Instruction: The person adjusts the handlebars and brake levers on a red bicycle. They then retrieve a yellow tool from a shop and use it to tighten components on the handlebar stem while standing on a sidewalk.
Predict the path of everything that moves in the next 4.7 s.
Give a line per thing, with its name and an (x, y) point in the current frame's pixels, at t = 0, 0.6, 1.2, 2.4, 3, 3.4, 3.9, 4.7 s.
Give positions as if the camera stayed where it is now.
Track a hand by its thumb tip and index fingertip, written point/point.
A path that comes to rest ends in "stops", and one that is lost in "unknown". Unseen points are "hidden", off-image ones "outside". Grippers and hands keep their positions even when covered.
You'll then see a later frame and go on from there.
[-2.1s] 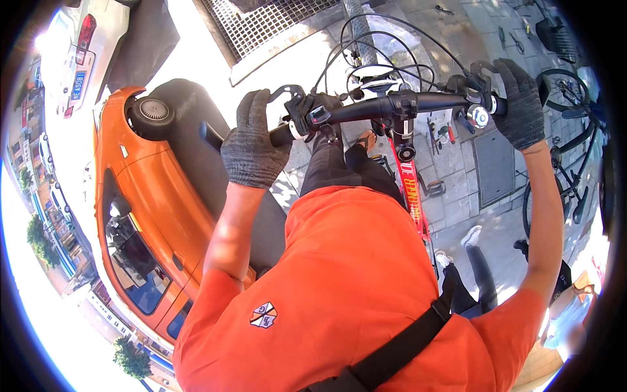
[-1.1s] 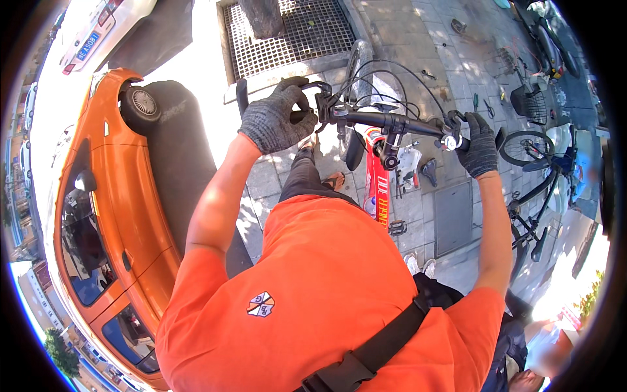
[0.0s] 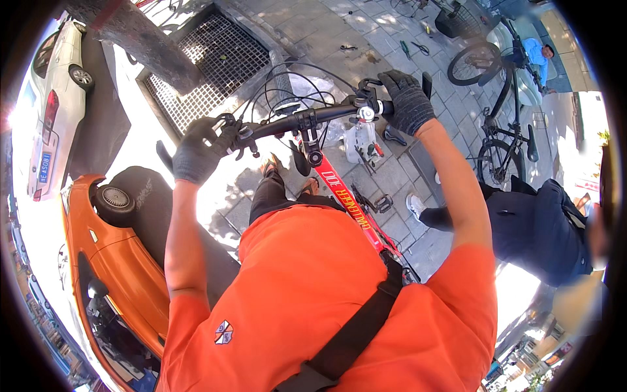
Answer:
red Merida mountain bicycle: (336, 186) (325, 185) (323, 186) (348, 188) (348, 181) (344, 180) (345, 204) (345, 204)
left hand: (228, 130)/(213, 143) (210, 134)/(206, 138) (208, 136)/(203, 138) (225, 127)/(223, 105) (213, 154)/(214, 145) (169, 160)/(166, 151) (144, 124)/(144, 118) (163, 80)/(161, 82)
right hand: (388, 108)/(383, 75) (385, 109)/(383, 84) (384, 105)/(383, 81) (383, 149)/(407, 134) (332, 199)/(341, 191) (312, 190)/(319, 184) (282, 184)/(286, 183) (235, 156)/(233, 161)

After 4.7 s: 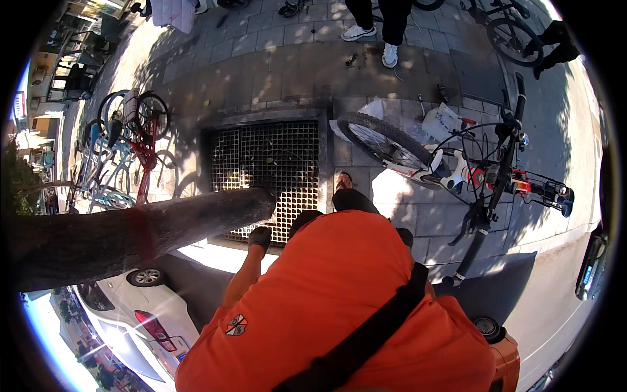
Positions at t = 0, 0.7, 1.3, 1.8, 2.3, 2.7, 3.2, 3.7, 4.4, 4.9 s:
left hand: (269, 231)/(267, 233) (236, 92)/(237, 94) (293, 35)/(293, 36) (382, 27)/(380, 28) (422, 30)/(419, 30) (467, 32)/(464, 34) (473, 42)/(471, 41) (509, 58)/(507, 58) stops
right hand: (396, 224)/(395, 228) (361, 163)/(360, 174) (324, 150)/(316, 159) (414, 122)/(404, 120) (382, 118)/(374, 116) (411, 83)/(400, 86) (407, 83)/(401, 83) (421, 28)/(413, 28) (413, 39)/(408, 38) (417, 39)/(414, 39)

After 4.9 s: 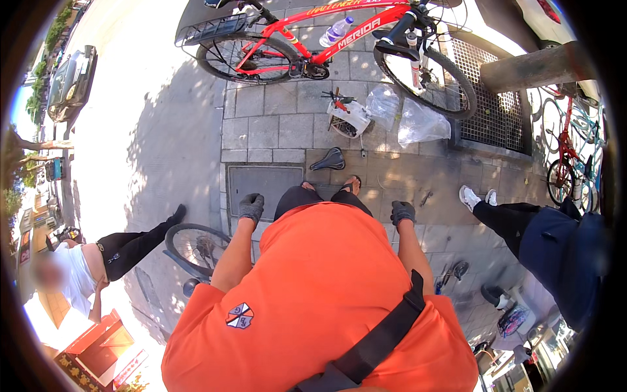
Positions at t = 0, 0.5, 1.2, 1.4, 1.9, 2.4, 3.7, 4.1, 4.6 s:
left hand: (263, 196)/(261, 197) (271, 193)/(270, 191) (229, 193)/(229, 196) (253, 191)/(249, 194) (327, 136)/(329, 134) (337, 124)/(337, 116) (342, 131)/(343, 119) (347, 135)/(346, 126) (340, 126)/(339, 116)
right hand: (393, 203)/(393, 205) (352, 213)/(355, 217) (291, 247)/(293, 252) (284, 257)/(285, 259) (333, 179)/(332, 179) (345, 165)/(348, 164) (351, 162)/(350, 165) stops

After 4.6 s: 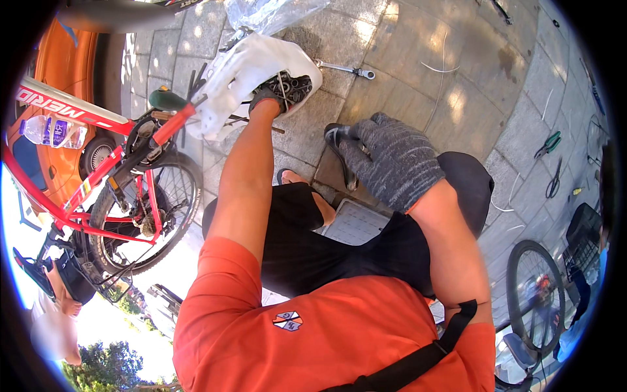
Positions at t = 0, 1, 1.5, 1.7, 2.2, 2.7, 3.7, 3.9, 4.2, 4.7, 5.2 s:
red Merida mountain bicycle: (88, 142) (88, 142) (88, 142) (88, 142) (88, 142) (88, 142) (58, 109) (56, 110) (51, 115) (45, 119) (37, 127)
small metal hex key: hidden (300, 152) (259, 360) outside hidden hidden hidden hidden hidden hidden hidden
left hand: (291, 98)/(276, 91) (307, 173)/(310, 169) (284, 388)/(295, 367) outside unknown
right hand: (352, 144)/(362, 143) (378, 197)/(380, 188) (356, 387)/(363, 357) outside unknown

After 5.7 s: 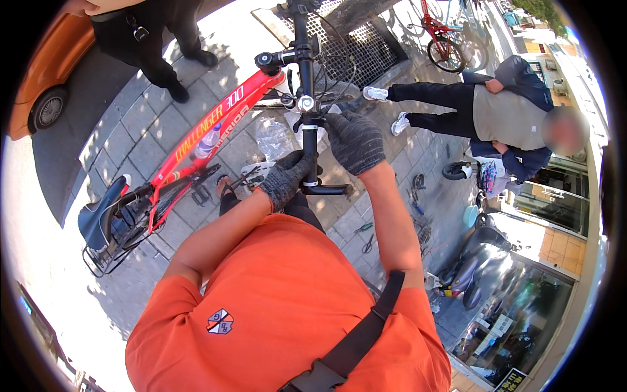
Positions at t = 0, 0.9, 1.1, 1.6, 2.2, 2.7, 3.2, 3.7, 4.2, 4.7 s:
red Merida mountain bicycle: (213, 134) (212, 134) (212, 134) (214, 134) (235, 133) (258, 152) (277, 218) stops
left hand: (312, 155)/(317, 158) (310, 155)/(314, 157) (310, 155)/(315, 157) (307, 156)/(313, 158) (298, 151)/(307, 154) (269, 152)/(291, 158) (283, 173)/(277, 177) (326, 153)/(316, 153) (366, 121)/(359, 123) (392, 131)/(383, 129)
right hand: (333, 128)/(332, 122) (337, 129)/(328, 116) (338, 126)/(325, 110) (323, 125)/(324, 122) (358, 239)/(355, 238) (339, 257)/(334, 256) (339, 269)/(336, 270) (350, 261)/(344, 263) (356, 253)/(348, 255) (370, 240)/(362, 242)

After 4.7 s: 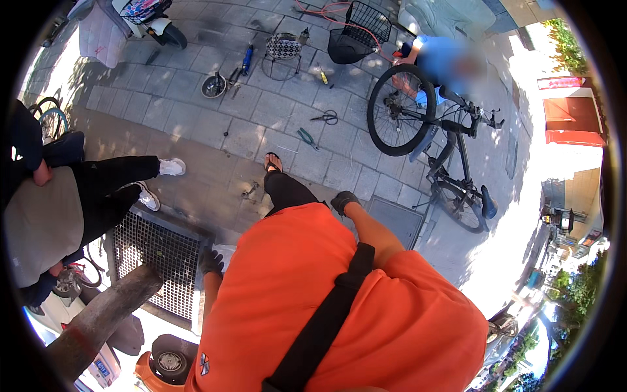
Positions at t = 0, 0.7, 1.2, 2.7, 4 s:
left hand: (203, 247)/(207, 248) (173, 187)/(176, 194) (209, 85)/(205, 90) (411, 91)/(413, 93) (242, 80)/(236, 80)
right hand: (331, 201)/(336, 203) (306, 152)/(313, 155) (311, 190)/(311, 196) (316, 146)/(303, 155) (332, 185)/(329, 186)

